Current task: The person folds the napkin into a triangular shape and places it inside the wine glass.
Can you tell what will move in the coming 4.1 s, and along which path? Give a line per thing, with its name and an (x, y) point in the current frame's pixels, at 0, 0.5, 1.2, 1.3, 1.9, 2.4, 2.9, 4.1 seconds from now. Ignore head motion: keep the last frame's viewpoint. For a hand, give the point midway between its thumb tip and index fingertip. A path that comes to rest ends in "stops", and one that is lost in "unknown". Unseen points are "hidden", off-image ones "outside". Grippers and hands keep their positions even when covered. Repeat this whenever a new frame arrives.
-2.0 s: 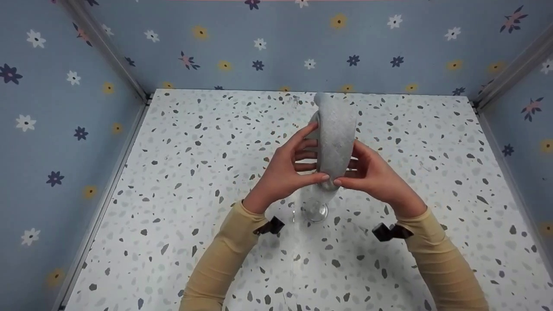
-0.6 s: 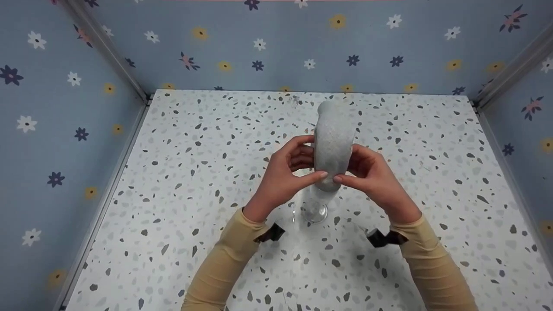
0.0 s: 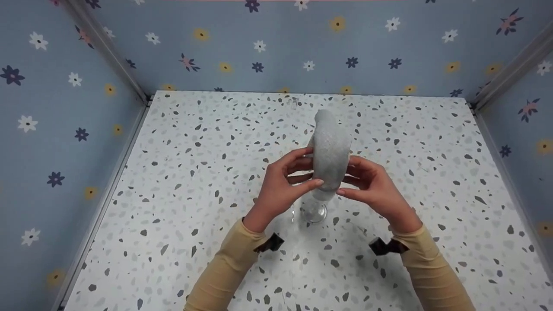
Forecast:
grey cloth napkin: (330, 153) (332, 134) (331, 126) (331, 124) (334, 117) (334, 116) (331, 123) (332, 124)
clear wine glass: (321, 192) (323, 175) (323, 164) stops
left hand: (312, 161) (313, 143) (315, 126) (315, 125) (319, 117) (318, 122) (317, 131) (317, 129)
right hand: (330, 173) (331, 154) (331, 134) (332, 130) (335, 122) (335, 126) (332, 134) (333, 128)

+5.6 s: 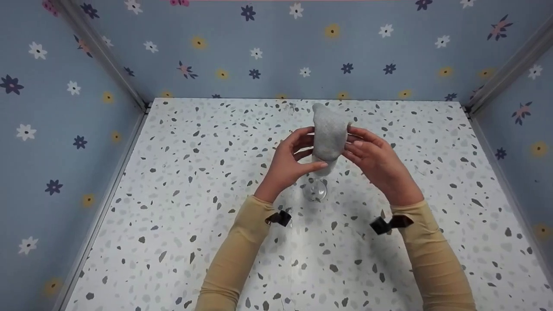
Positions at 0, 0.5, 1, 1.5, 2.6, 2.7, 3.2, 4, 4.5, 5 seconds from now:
right hand: (344, 133) (368, 121) (358, 123) (349, 121) (345, 108) (344, 108) (349, 101) (345, 103) (349, 96) (346, 89)

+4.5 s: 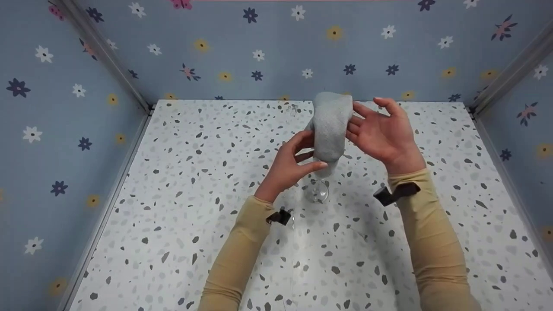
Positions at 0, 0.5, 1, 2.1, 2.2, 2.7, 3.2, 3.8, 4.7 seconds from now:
grey cloth napkin: (331, 130) (330, 127) (331, 126) (346, 132) (347, 135) (337, 162) (326, 163) (325, 166) (324, 167)
left hand: (316, 144) (316, 144) (316, 144) (315, 146) (315, 146) (314, 146) (313, 144) (307, 139) (308, 132)
right hand: (351, 97) (347, 91) (352, 90) (346, 132) (346, 138) (333, 173) (328, 182) (335, 168) (319, 174)

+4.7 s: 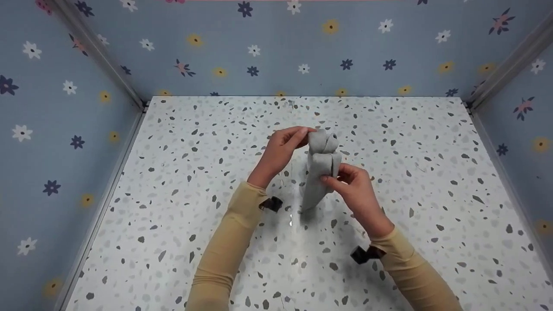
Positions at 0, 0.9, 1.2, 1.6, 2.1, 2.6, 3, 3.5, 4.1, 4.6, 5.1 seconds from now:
left hand: (305, 128) (305, 125) (305, 124) (304, 126) (305, 128) (306, 131) (305, 130) (301, 133) (295, 151) (300, 154) (303, 159)
right hand: (316, 171) (328, 137) (327, 132) (326, 124) (316, 120) (334, 132) (332, 157) (333, 158) (337, 142) (355, 139) (341, 157)

